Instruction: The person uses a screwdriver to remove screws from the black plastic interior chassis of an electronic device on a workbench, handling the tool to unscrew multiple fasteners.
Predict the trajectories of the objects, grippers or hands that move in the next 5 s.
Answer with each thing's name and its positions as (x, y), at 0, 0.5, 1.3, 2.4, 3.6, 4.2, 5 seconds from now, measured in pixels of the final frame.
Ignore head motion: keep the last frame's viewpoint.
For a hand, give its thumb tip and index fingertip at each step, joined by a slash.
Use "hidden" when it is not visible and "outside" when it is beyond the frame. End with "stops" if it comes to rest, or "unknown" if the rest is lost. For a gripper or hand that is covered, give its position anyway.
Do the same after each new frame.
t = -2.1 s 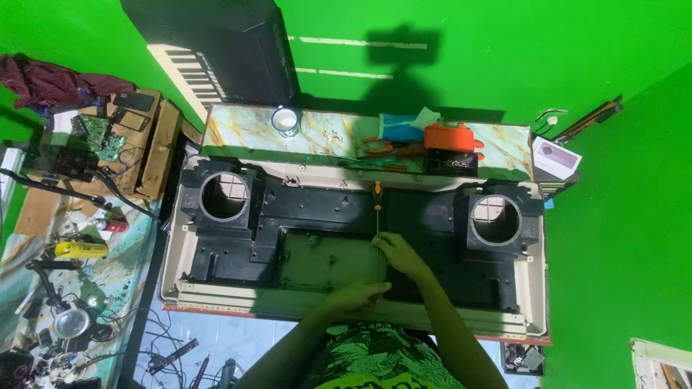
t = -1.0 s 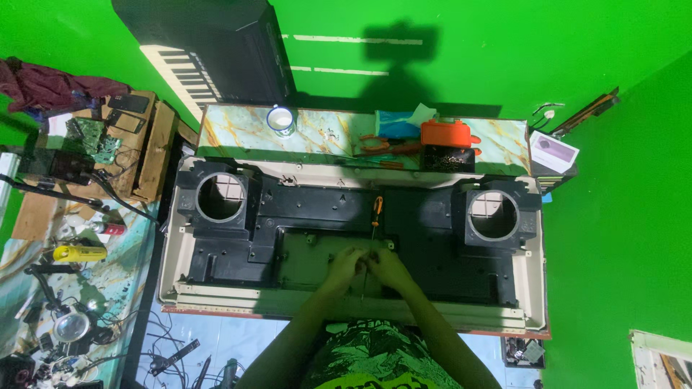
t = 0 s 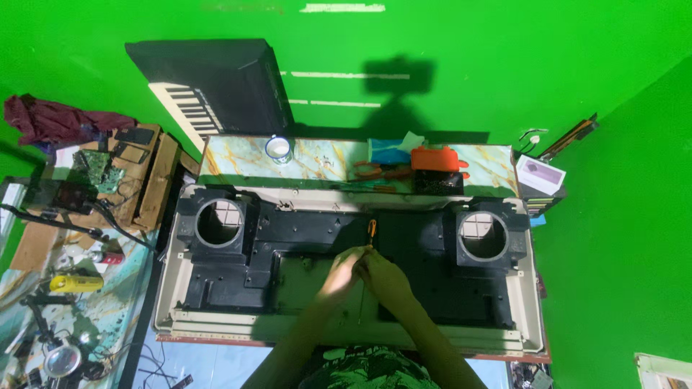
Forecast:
long screwdriver with orange and black handle: (370, 240) (373, 227) hidden hidden hidden (376, 223) (370, 247)
left hand: (361, 247)/(375, 244) (378, 241)/(384, 224) (424, 214)/(423, 191) (429, 194)/(429, 180) (428, 203)/(426, 187) (390, 246)/(386, 230) (363, 289)/(365, 261)
right hand: (358, 270)/(362, 266) (374, 256)/(378, 249) (446, 207)/(448, 202) (441, 182)/(441, 179) (441, 194)/(442, 185) (409, 240)/(411, 231) (376, 284)/(376, 274)

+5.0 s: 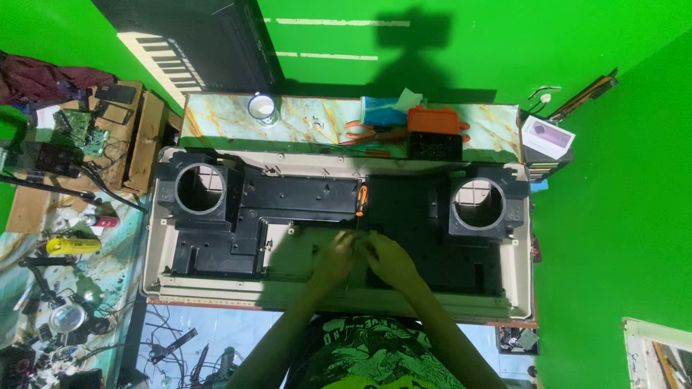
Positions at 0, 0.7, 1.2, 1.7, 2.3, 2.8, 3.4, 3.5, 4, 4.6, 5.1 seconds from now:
long screwdriver with orange and black handle: (360, 215) (360, 219) (360, 216) (374, 209) (367, 205) (349, 186) (343, 158) (342, 155) (331, 153) (337, 152) (338, 156)
left hand: (352, 257)/(355, 229) (364, 248)/(358, 235) (358, 250)/(359, 232) (363, 246)/(368, 231) (351, 231)/(355, 221) (328, 210)/(329, 198) (320, 186)/(320, 177) (322, 182)/(322, 170) (328, 169)/(328, 152) (331, 171)/(333, 162) (330, 174)/(333, 166)
right hand: (365, 253)/(365, 242) (361, 261)/(360, 252) (359, 255)/(360, 247) (367, 236)/(371, 225) (352, 210)/(354, 209) (333, 189)/(338, 187) (329, 161)/(331, 156) (330, 159)/(332, 154) (319, 152)/(323, 144) (327, 151)/(336, 152) (327, 153)/(334, 154)

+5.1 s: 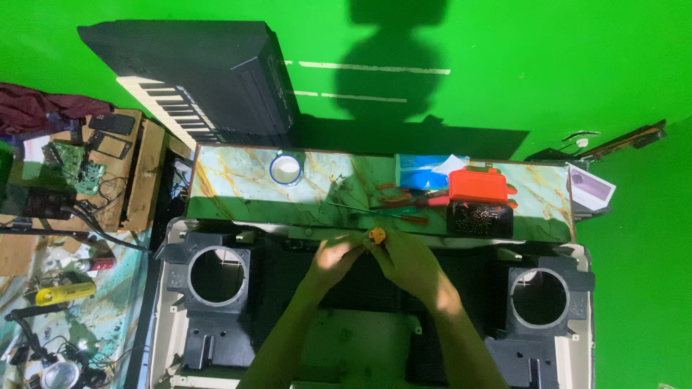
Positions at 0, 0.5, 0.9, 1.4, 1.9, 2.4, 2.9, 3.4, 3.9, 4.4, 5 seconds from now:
long screwdriver with orange and black handle: (376, 236) (378, 239) (377, 241) (377, 240) (376, 249) (367, 256) (372, 251) (372, 250) (370, 251) (367, 250) hidden
left hand: (363, 248)/(367, 240) (367, 253)/(367, 245) (367, 251)/(365, 243) (366, 252)/(367, 243) (365, 256)/(365, 247) (358, 260)/(360, 254) (364, 259)/(365, 246) (368, 263)/(368, 242) (366, 263)/(369, 244) (358, 258)/(364, 241) (372, 259)/(376, 244)
right hand: (370, 243)/(376, 240) (371, 244)/(380, 243) (372, 245)/(377, 239) (372, 244)/(378, 235) (370, 256)/(376, 249) (357, 261)/(369, 250) (366, 255)/(379, 251) (367, 254)/(376, 248) (366, 255)/(376, 249) (363, 257)/(371, 249) (377, 253)/(381, 243)

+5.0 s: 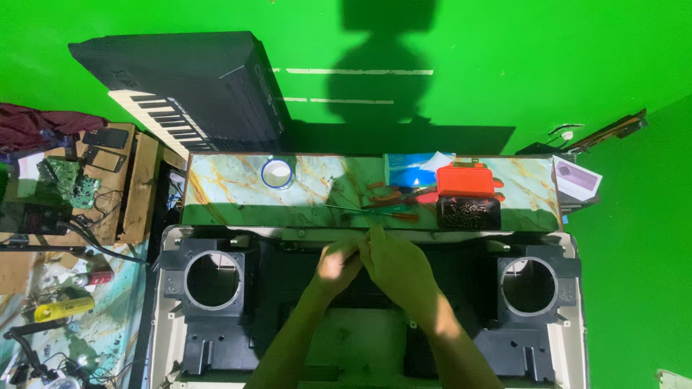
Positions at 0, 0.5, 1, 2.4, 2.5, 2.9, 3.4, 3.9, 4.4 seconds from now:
left hand: (364, 257)/(367, 242) (363, 256)/(367, 240) (362, 258)/(365, 243) (358, 252)/(362, 233) (359, 253)/(363, 236) (362, 251)/(361, 237) (361, 258)/(365, 245) (358, 249)/(356, 233) (363, 251)/(358, 242)
right hand: (367, 249)/(370, 239) (365, 246)/(370, 235) (361, 245)/(370, 229) (359, 248)/(367, 240) (357, 249)/(366, 235) (358, 244)/(367, 239) (355, 243)/(365, 238) (351, 242)/(358, 233) (348, 243)/(359, 240)

